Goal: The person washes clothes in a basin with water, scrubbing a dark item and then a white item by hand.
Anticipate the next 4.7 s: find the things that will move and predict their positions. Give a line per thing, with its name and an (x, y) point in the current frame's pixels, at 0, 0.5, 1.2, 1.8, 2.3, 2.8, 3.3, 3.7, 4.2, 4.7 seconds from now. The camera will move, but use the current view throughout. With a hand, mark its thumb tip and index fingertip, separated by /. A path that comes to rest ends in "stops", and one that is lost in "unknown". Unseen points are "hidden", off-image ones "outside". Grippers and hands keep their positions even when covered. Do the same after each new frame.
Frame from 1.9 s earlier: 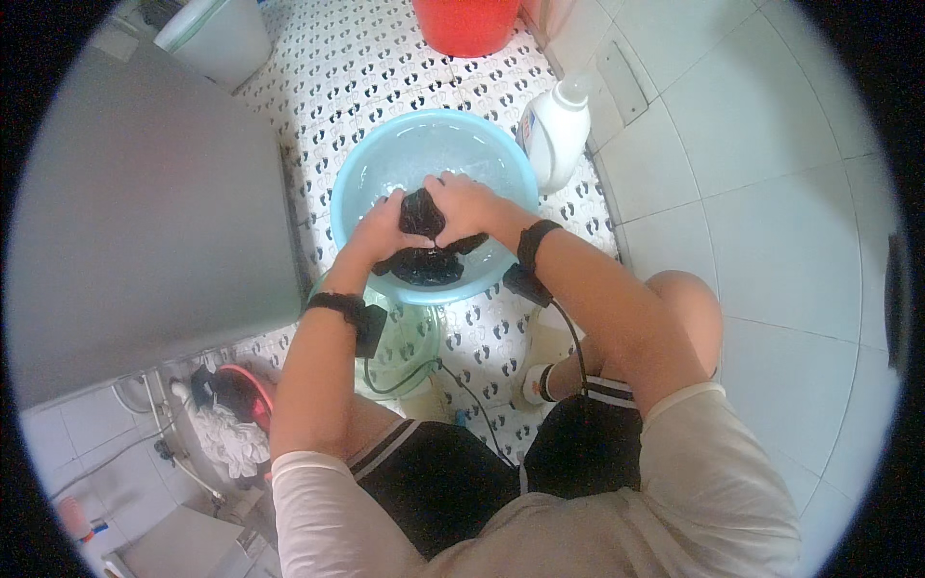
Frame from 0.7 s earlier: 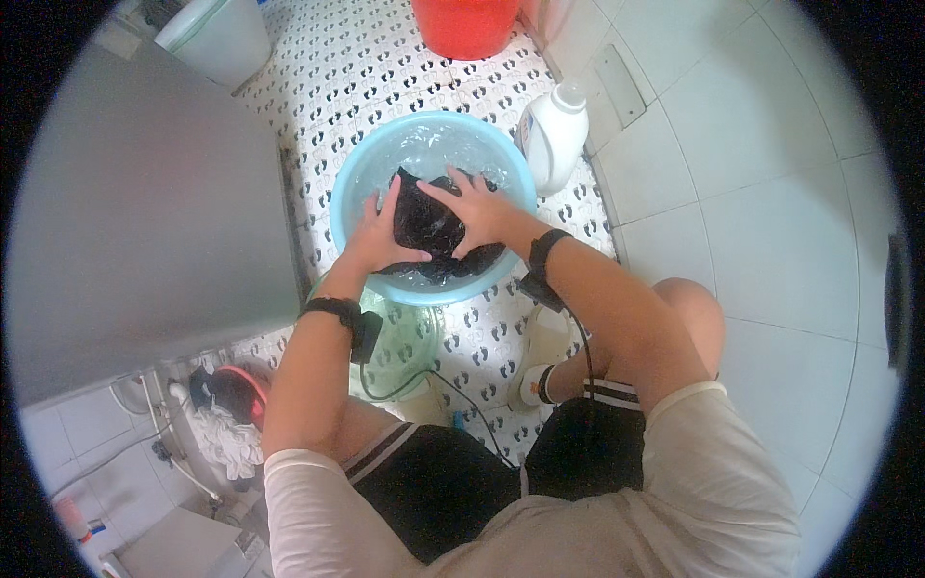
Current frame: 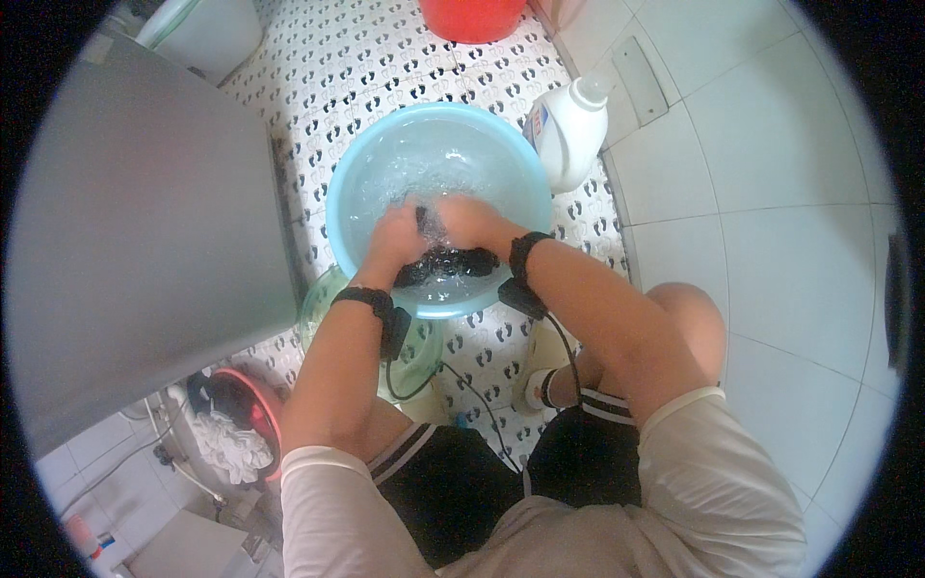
black garment: (435, 251) (435, 234) (427, 207) (434, 220) (436, 228) (432, 241) (443, 228) (437, 215) (440, 234) (442, 234)
left hand: (431, 239)/(416, 200) (432, 232)/(407, 195) (408, 199)/(384, 176) (431, 262)/(411, 178) (425, 238)/(414, 190) (428, 245)/(410, 213) (420, 197)/(396, 187) (413, 192)/(384, 177) (433, 254)/(417, 218) (442, 270)/(423, 193)
right hand: (442, 230)/(435, 209) (442, 227)/(438, 188) (439, 198)/(445, 164) (460, 244)/(437, 160) (452, 225)/(443, 191) (445, 232)/(440, 203) (433, 181)/(438, 159) (435, 176)/(441, 154) (463, 239)/(455, 201) (469, 252)/(435, 195)

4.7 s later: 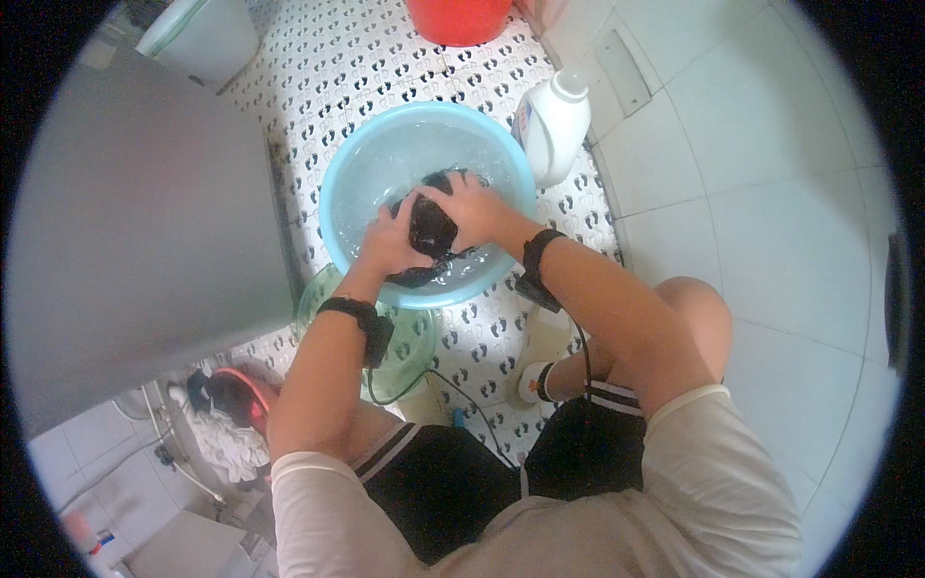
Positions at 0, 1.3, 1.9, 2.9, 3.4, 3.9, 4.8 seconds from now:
left hand: (432, 266)/(412, 190) (409, 246)/(384, 210) (390, 224)/(378, 210) (418, 258)/(396, 237) (429, 256)/(396, 173) (428, 238)/(405, 202) (412, 216)/(391, 208)
right hand: (458, 247)/(423, 192) (444, 225)/(427, 178) (445, 210)/(444, 172) (449, 228)/(462, 201) (453, 243)/(418, 165) (435, 229)/(422, 195) (425, 226)/(432, 180)

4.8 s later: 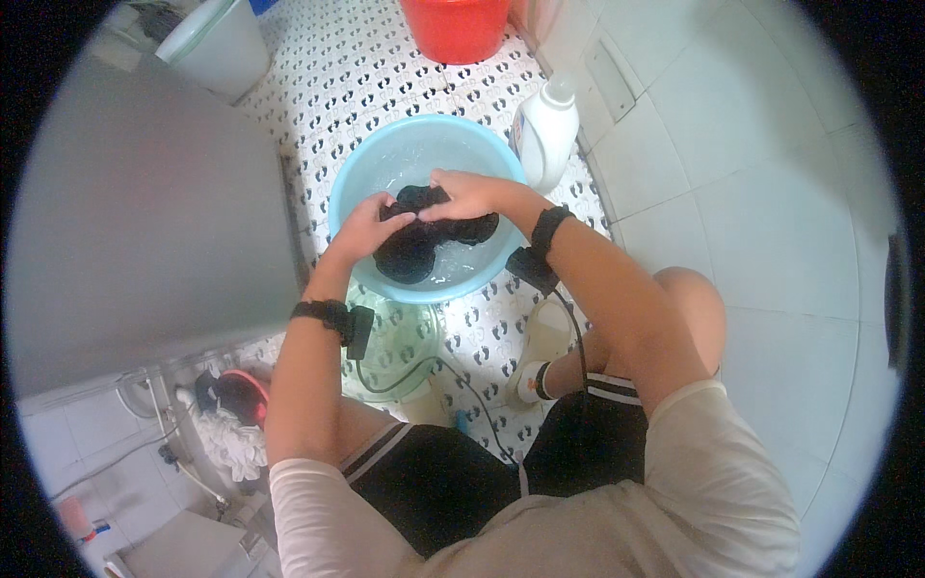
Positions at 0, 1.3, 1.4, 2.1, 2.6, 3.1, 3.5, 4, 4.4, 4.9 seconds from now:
black garment: (423, 231) (424, 233) (423, 236) (434, 258) (427, 241) (410, 204) (413, 217) (420, 218) (423, 220) (426, 232)
left hand: (415, 220)/(395, 214) (405, 254)/(388, 194) (414, 267)/(400, 195) (422, 243)/(409, 220) (420, 245)/(405, 208) (383, 199)/(368, 174) (401, 241)/(382, 196) (411, 245)/(399, 190) (420, 252)/(400, 179) (427, 236)/(414, 204)
right hand: (426, 229)/(433, 188) (447, 237)/(439, 175) (445, 255)/(424, 185) (438, 237)/(439, 231) (435, 239)/(437, 202) (422, 179)/(428, 160) (439, 219)/(449, 196) (456, 247)/(434, 185) (446, 248)/(411, 170) (424, 234)/(413, 205)

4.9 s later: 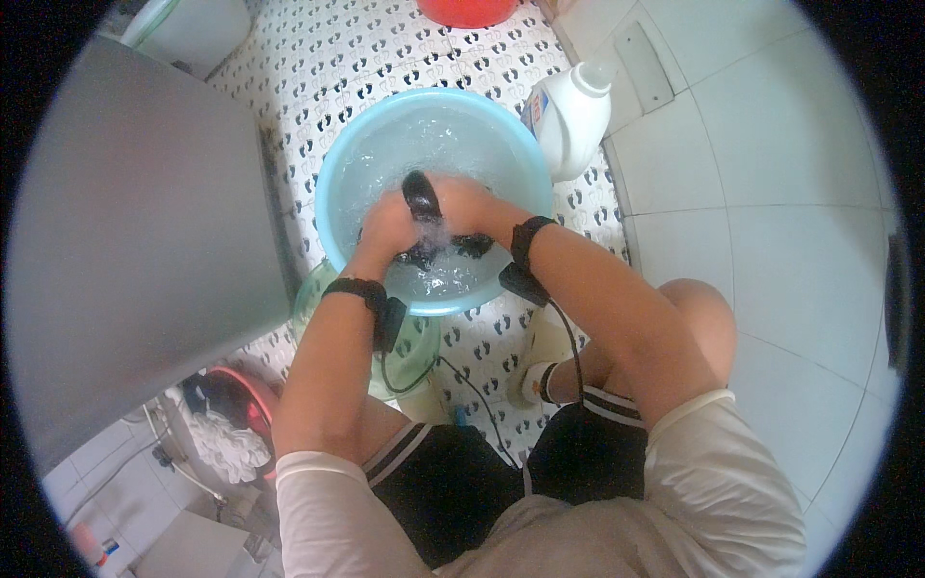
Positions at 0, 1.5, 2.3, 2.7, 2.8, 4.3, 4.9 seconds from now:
black garment: (426, 221) (426, 197) (434, 228) (431, 227) (426, 229) (432, 231) (431, 223)
left hand: (427, 225)/(412, 188) (385, 172)/(366, 140) (417, 269)/(393, 191) (417, 259)/(398, 177) (415, 257)/(399, 180) (405, 260)/(383, 196) (403, 226)/(389, 217)
right hand: (424, 225)/(412, 191) (441, 139)/(437, 112) (469, 241)/(441, 159) (453, 247)/(425, 163) (446, 245)/(420, 167) (440, 219)/(450, 176) (440, 255)/(448, 223)

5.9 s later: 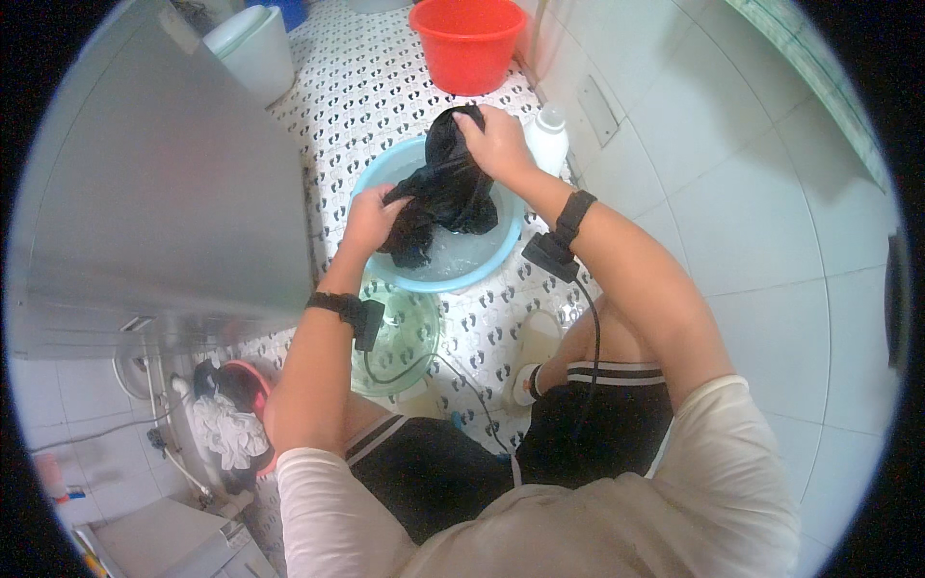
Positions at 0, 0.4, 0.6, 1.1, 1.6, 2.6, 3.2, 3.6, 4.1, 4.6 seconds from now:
black garment: (439, 191) (437, 184) (433, 199) (436, 219) (434, 229) (431, 243) (431, 223) (431, 206) (432, 228) (431, 233)
left hand: (405, 201)/(402, 192) (389, 190)/(382, 187) (394, 195)/(387, 194) (421, 246)/(405, 199) (430, 249)/(413, 196) (427, 243)/(412, 212) (415, 196)/(396, 190) (408, 184)/(385, 173) (429, 268)/(414, 230) (432, 270)/(408, 196)
right hand: (454, 115)/(470, 124) (476, 108)/(484, 119) (463, 140)/(476, 136) (452, 218)/(459, 181) (450, 246)/(431, 186) (435, 239)/(434, 204) (423, 177)/(433, 160) (421, 163)/(435, 143) (444, 238)/(456, 223) (456, 264)/(430, 192)

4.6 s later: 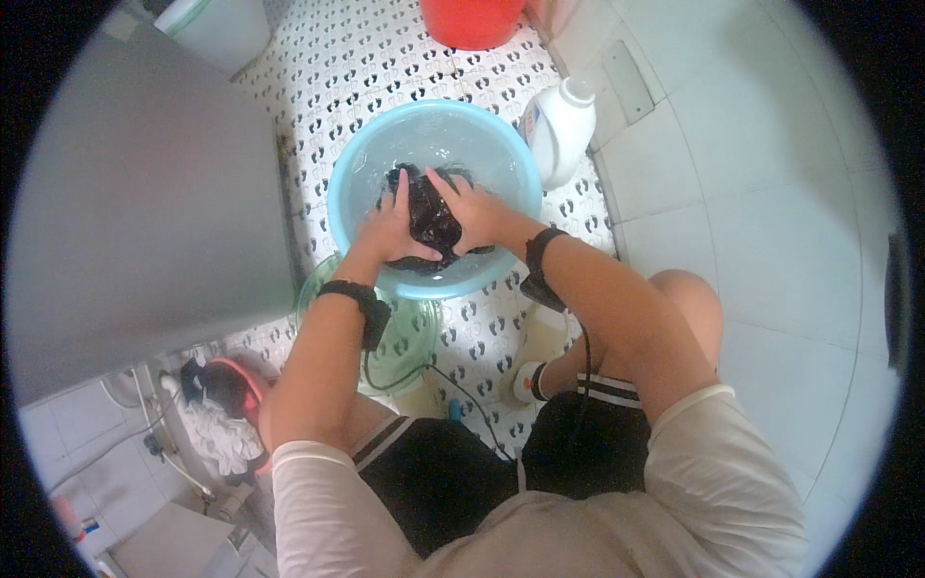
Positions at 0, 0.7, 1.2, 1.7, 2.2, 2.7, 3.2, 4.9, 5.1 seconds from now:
black garment: (429, 217) (426, 237) (425, 226) (424, 203) (434, 192) (432, 227) (436, 224) (439, 218) (422, 221)
left hand: (431, 258)/(402, 171) (432, 227)/(429, 216) (418, 240)/(408, 202) (404, 205)/(387, 180) (397, 176)/(376, 157) (410, 233)/(391, 209) (428, 260)/(405, 190) (413, 225)/(415, 186) (409, 220)/(418, 192)
right hand: (458, 253)/(429, 169) (430, 233)/(422, 208) (437, 234)/(425, 193) (433, 200)/(432, 159) (443, 160)/(448, 127) (458, 235)/(473, 204) (462, 250)/(451, 180) (451, 190)/(459, 183) (442, 222)/(450, 207)

